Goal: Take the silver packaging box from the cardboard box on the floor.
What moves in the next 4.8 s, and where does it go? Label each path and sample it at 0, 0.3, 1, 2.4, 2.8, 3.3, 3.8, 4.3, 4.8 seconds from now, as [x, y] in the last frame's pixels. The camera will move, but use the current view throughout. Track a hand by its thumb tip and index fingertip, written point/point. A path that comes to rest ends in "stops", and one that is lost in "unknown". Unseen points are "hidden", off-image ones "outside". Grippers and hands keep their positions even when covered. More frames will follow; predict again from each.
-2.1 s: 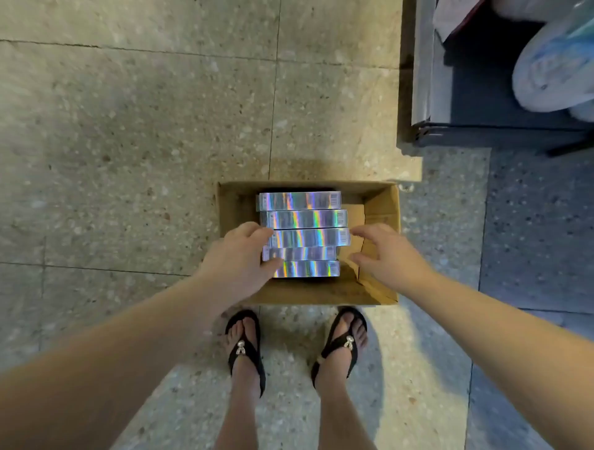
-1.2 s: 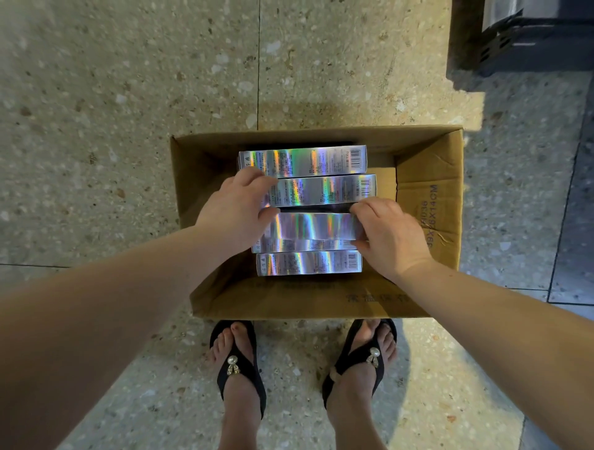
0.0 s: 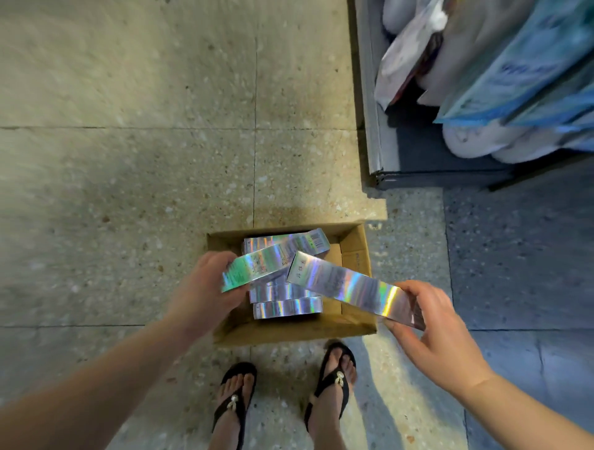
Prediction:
silver and purple toothpaste box: [276, 259] [277, 244] hidden hidden hidden hidden hidden hidden hidden
left hand: [251, 285]/[239, 262] [203, 302]/[218, 221] unknown

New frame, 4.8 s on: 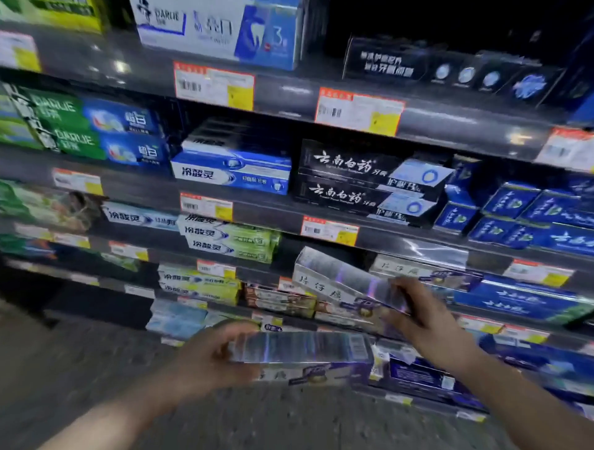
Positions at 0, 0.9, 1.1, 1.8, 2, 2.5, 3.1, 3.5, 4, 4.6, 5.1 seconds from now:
silver and purple toothpaste box: [350, 289] [311, 266] [311, 264] [313, 270] [313, 270] [313, 270] [313, 271] [314, 269] [318, 261] stops
silver and purple toothpaste box: [299, 357] [291, 308] [289, 310] [312, 249] [321, 243] [322, 245] [319, 251] [319, 249] [323, 241] stops
left hand: [271, 382]/[271, 336] [272, 313]/[277, 284] [267, 326]/[276, 286] [287, 254]/[289, 227] [300, 245]/[302, 220] [299, 240]/[305, 220] [282, 267]/[281, 250] [280, 270]/[281, 247] [282, 271]/[286, 244] [295, 278]/[287, 255] [271, 299]/[255, 279]
right hand: [380, 307]/[383, 285] [332, 267]/[334, 244] [333, 264]/[336, 242] [368, 275]/[363, 249] [374, 281]/[370, 258] [355, 283]/[357, 259] [344, 288]/[344, 268] [343, 295]/[351, 265] [347, 283]/[347, 272] [342, 288]/[343, 267] [337, 310]/[343, 275]

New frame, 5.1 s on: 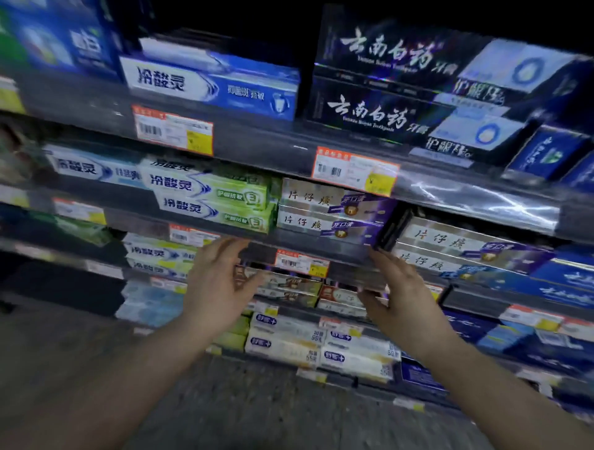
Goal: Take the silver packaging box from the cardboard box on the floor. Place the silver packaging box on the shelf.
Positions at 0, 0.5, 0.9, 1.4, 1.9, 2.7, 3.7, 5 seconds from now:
left hand: [265, 273]/[244, 248] outside unknown
right hand: [358, 290]/[366, 244] [185, 345]/[212, 245] unknown

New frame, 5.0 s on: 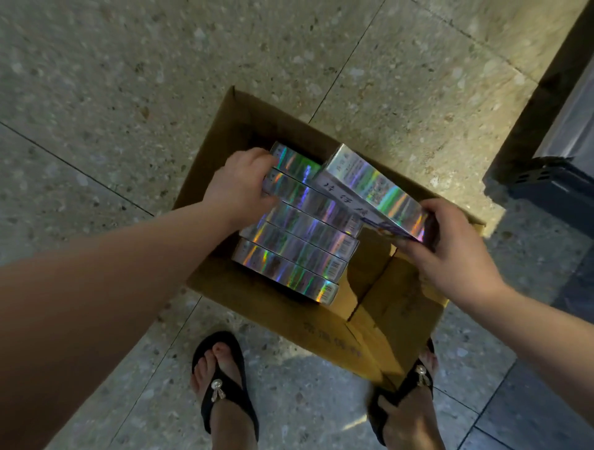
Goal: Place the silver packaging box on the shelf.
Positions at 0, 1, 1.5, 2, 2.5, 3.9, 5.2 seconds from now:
silver and purple toothpaste box: [373, 197] [431, 197] hidden hidden hidden hidden hidden
silver and purple toothpaste box: [311, 172] [306, 184] hidden hidden hidden hidden hidden
right hand: [398, 240]/[415, 203] [462, 261]/[486, 211] unknown

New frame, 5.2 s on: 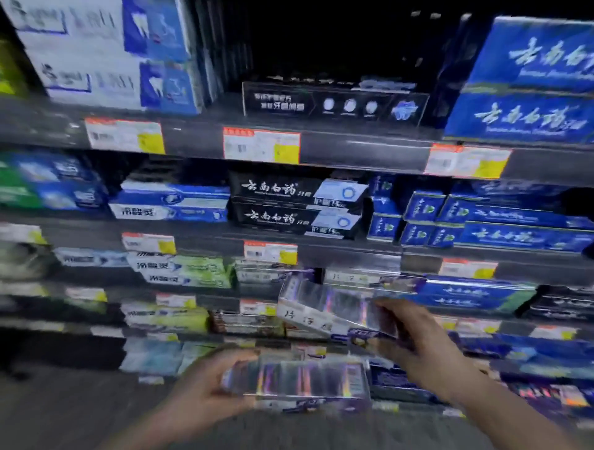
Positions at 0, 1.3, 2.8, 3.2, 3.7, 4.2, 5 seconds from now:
silver and purple toothpaste box: [336, 314] [270, 290] [274, 306] [274, 304] [274, 299] [274, 297] [263, 295]
silver and purple toothpaste box: [297, 383] [258, 333] [278, 274] [277, 275] [276, 274] [276, 275] [270, 271]
left hand: [265, 420]/[269, 347] [237, 350]/[244, 310] [241, 284]/[225, 266] [247, 296]/[244, 274] [248, 296]/[244, 272] [252, 303]/[242, 276] [222, 333]/[210, 323]
right hand: [365, 336]/[365, 302] [288, 289]/[289, 267] [314, 304]/[313, 285] [306, 306]/[313, 279] [302, 311]/[306, 282] [303, 310]/[306, 281] [288, 327]/[286, 310]

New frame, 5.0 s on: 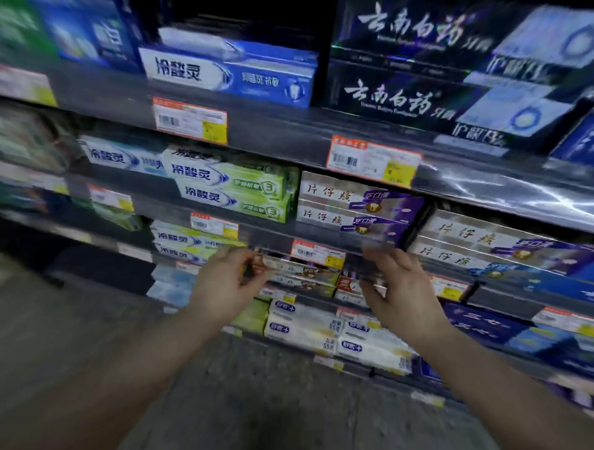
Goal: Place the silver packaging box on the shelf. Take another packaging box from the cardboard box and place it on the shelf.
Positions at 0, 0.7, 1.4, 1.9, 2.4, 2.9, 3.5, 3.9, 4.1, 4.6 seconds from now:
left hand: [274, 272]/[254, 258] outside unknown
right hand: [364, 283]/[361, 261] [100, 415]/[136, 306] unknown

